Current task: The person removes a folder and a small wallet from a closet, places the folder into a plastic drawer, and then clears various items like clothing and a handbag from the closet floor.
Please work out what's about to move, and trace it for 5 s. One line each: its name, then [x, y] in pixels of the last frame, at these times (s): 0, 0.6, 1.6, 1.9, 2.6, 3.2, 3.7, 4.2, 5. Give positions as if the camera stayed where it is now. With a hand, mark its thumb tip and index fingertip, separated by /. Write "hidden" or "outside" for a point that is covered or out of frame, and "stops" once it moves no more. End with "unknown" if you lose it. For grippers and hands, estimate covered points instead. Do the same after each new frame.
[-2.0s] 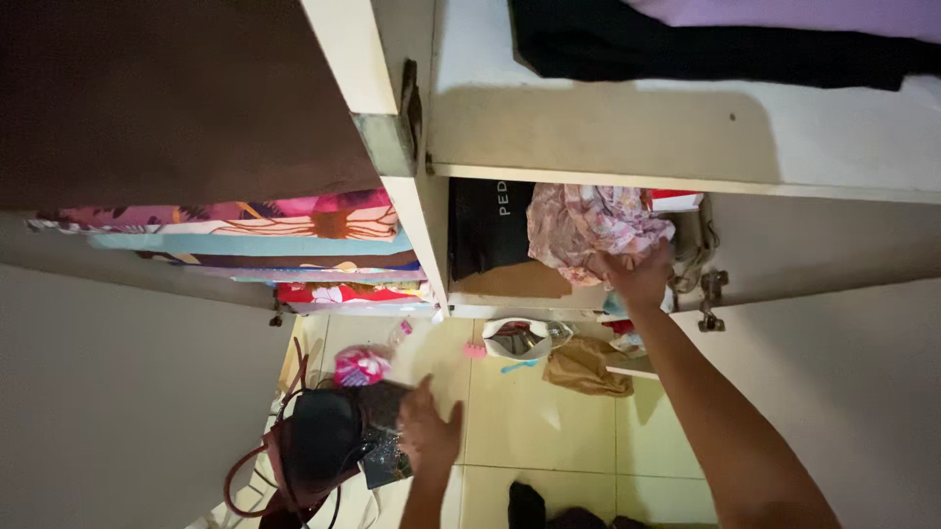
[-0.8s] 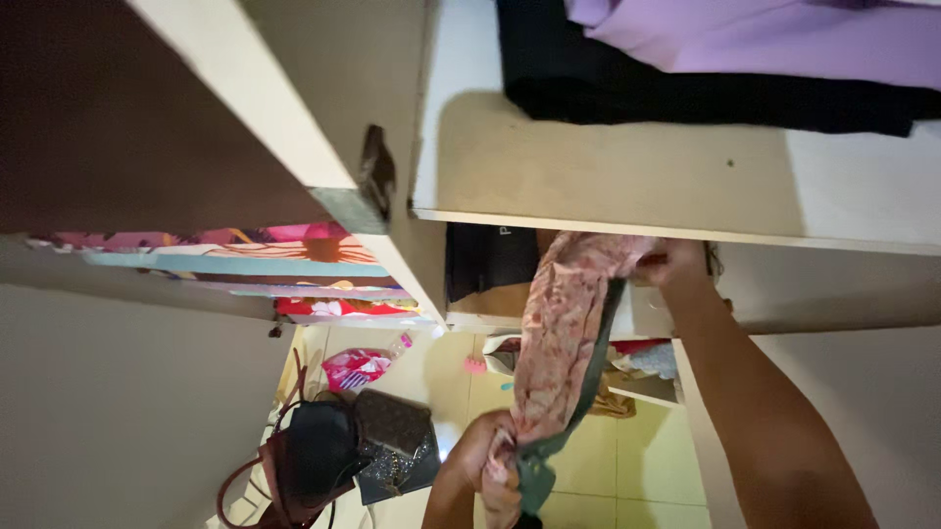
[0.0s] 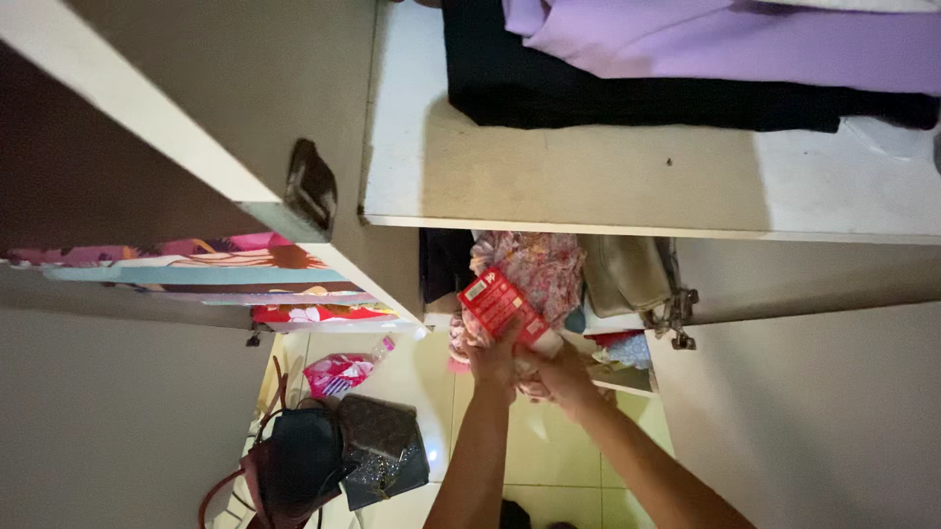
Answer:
pink floral garment: [532, 279] [529, 289] [447, 361] [327, 437] outside [335, 502] [352, 523] stops
small red box: [507, 310] [496, 315] [467, 410] [361, 524] [219, 514] [365, 457] stops
olive-tan purse: [625, 273] [624, 280] [473, 390] [324, 499] [256, 493] [331, 444] hidden hidden hidden
teal dotted cloth: hidden hidden [554, 228] [554, 228] [554, 228] [554, 228] [554, 228] [557, 239] [505, 316]
left hand: [515, 322]/[466, 338] [503, 318]/[490, 321] [481, 432]/[466, 401] outside/[359, 515] outside [330, 526]/[309, 493] [385, 452]/[360, 418] [466, 425]/[444, 387] [450, 407]/[467, 397]
right hand: [518, 349]/[523, 347] [620, 226]/[656, 210] [483, 428]/[499, 376] outside/[384, 471] [268, 525]/[269, 516] [337, 482]/[338, 471] [539, 315]/[574, 306] [541, 313]/[557, 278] [513, 427]/[508, 411]

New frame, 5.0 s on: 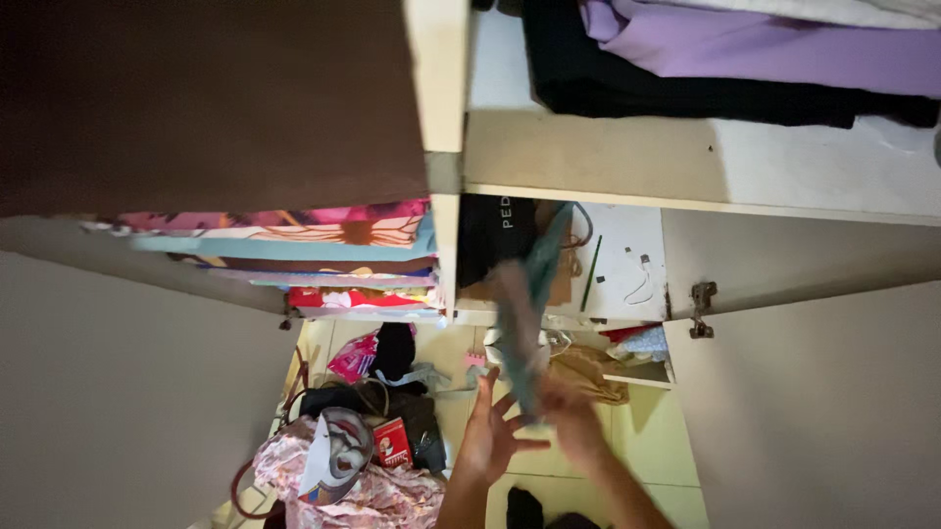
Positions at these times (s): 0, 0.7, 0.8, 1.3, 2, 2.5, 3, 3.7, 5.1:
teal dotted cloth: [532, 301] [253, 497] [235, 517] [302, 455] [314, 460] stops
black PEDRO dust bag: [494, 235] [494, 235] [494, 235] [494, 235] [514, 241] [518, 233] [524, 234] [541, 336] [454, 456]
curling iron with cord: hidden hidden hidden hidden hidden hidden [507, 241] [507, 241] [554, 258]
left hand: [485, 383]/[498, 377] outside outside [298, 503]/[266, 487] [461, 423]/[449, 402] [488, 388]/[479, 369] [473, 388]/[467, 370] [528, 364]/[501, 347] [438, 486]/[428, 466]
right hand: [542, 406]/[536, 392] [428, 478]/[428, 467] [412, 486]/[411, 475] [444, 460]/[443, 448] [469, 294]/[490, 255] [482, 290]/[482, 241] [537, 272]/[545, 247] [530, 430]/[523, 409] [555, 270]/[570, 256]

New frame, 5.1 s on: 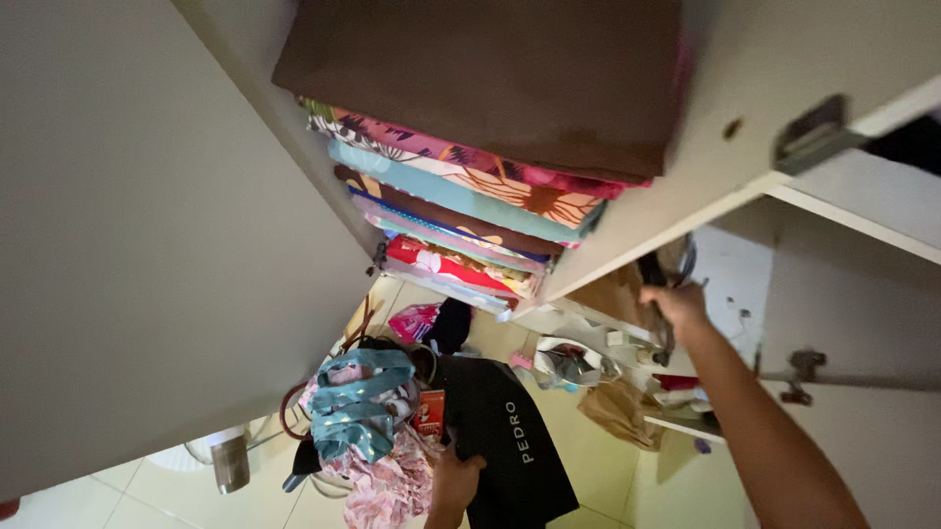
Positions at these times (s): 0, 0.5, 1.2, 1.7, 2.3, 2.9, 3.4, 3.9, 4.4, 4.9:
black PEDRO dust bag: [503, 438] [506, 448] [522, 445] [507, 454] [393, 502] [336, 520] [379, 460] [416, 372] [428, 371] [428, 371]
curling iron with cord: [657, 287] [632, 334] [625, 321] [633, 323] [450, 414] [355, 392] [390, 381] stops
brown H&M paper bag: [615, 297] [615, 297] [615, 297] [615, 297] [615, 297] [615, 297] [615, 297] [615, 297] [629, 276] [634, 277]
left hand: [480, 460]/[470, 439] [483, 472]/[473, 450] [505, 463]/[481, 444] [482, 477]/[471, 459] outside outside [328, 504]/[323, 486] [431, 406]/[407, 379] [562, 384]/[551, 361] [564, 353]/[561, 345]
right hand: [644, 299]/[659, 291] [633, 385]/[638, 386] [614, 358]/[659, 326] [632, 375]/[641, 356] [468, 452]/[470, 448] [373, 439]/[392, 396] [437, 429]/[435, 427] [588, 353]/[589, 356] [636, 322]/[644, 331] [669, 316]/[677, 306]

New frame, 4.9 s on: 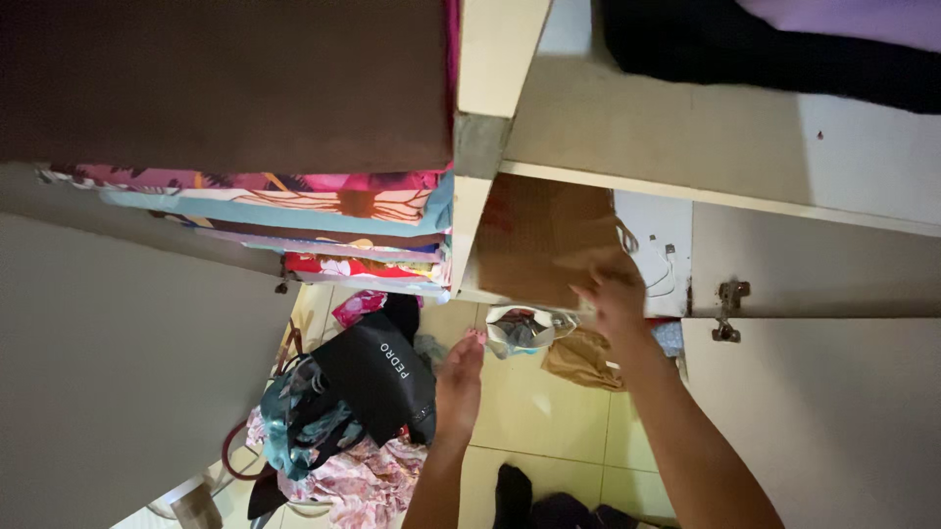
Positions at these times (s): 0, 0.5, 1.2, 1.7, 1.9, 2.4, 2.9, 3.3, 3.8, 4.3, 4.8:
brown H&M paper bag: [547, 242] [555, 268] [589, 264] stops
maroon handbag: hidden hidden hidden [562, 283] [566, 318] outside hidden hidden hidden hidden hidden
left hand: [480, 347]/[479, 336] [518, 324]/[500, 290] [492, 330]/[488, 310] [539, 305]/[505, 270] [523, 347]/[496, 308] outside/[371, 512] unknown
right hand: [593, 274]/[601, 261] [596, 263]/[653, 225] [550, 173]/[559, 135] [608, 373]/[611, 353] [621, 396]/[621, 388] outside unknown

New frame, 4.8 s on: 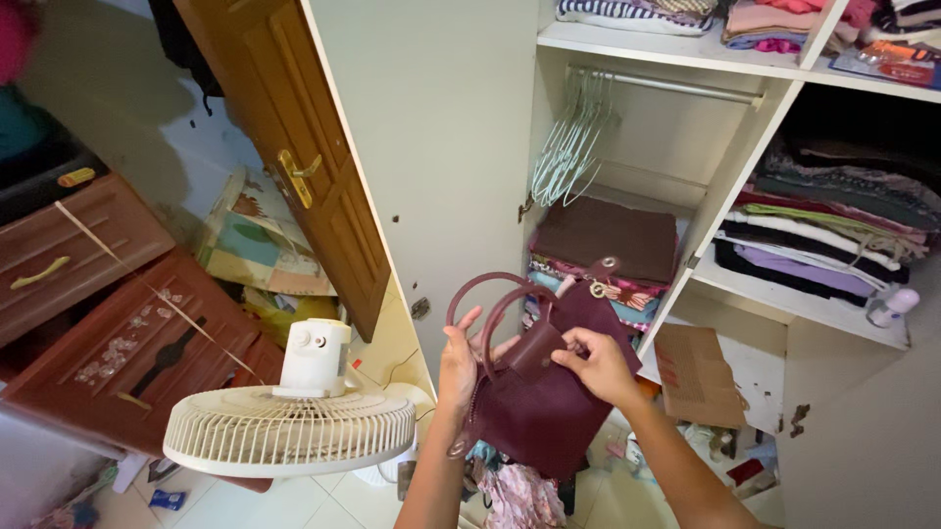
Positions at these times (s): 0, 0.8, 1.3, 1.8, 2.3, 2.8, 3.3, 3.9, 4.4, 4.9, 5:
brown H&M paper bag: [697, 376] [697, 376] [697, 376] [697, 376] [697, 376] [697, 376] [697, 376] [697, 376] [697, 382] [688, 426] [680, 441]
maroon handbag: [547, 385] [534, 381] [583, 382] [593, 418] [524, 450] [536, 410] [528, 397] [567, 392] stops
left hand: [446, 324]/[477, 306] [559, 369]/[551, 348] [533, 415]/[551, 424] [575, 460]/[562, 428] [563, 476]/[549, 471] [545, 421]/[534, 417] [521, 463]/[518, 448] [595, 478]/[588, 465] [617, 476]/[611, 463] [634, 462]/[623, 457] [637, 466]/[619, 458]
right hand: [553, 353]/[561, 349] [566, 322]/[550, 333] [589, 368]/[588, 356] [599, 425]/[590, 420] [611, 451]/[609, 437] [621, 463]/[618, 454] [625, 461]/[622, 456] [690, 441]/[688, 443] [700, 434]/[697, 435] [692, 492]/[685, 489] [678, 510]/[674, 507]

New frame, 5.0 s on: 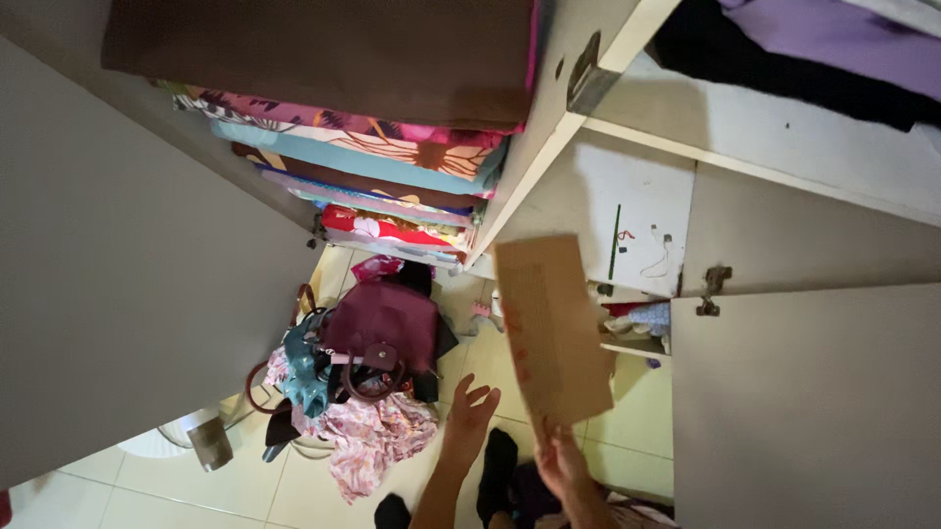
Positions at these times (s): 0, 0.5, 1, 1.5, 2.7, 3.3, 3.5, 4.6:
brown H&M paper bag: [553, 331] [433, 379] [346, 388] [351, 325] stops
thin green stick: [613, 241] [613, 241] [613, 241] [613, 241] hidden [586, 301] [522, 373] hidden
left hand: [494, 396]/[471, 378] [427, 420]/[431, 411] [345, 416]/[341, 412] [373, 389]/[352, 385] [480, 379]/[464, 364] [479, 376]/[477, 368] [484, 380]/[492, 363] [442, 411]/[445, 399]
right hand: [553, 415]/[549, 407] [492, 451]/[496, 435] [491, 399]/[488, 397] [561, 339]/[572, 330] [609, 231]/[618, 230] [567, 292]/[565, 291] [506, 373]/[505, 382] [583, 332]/[578, 337]

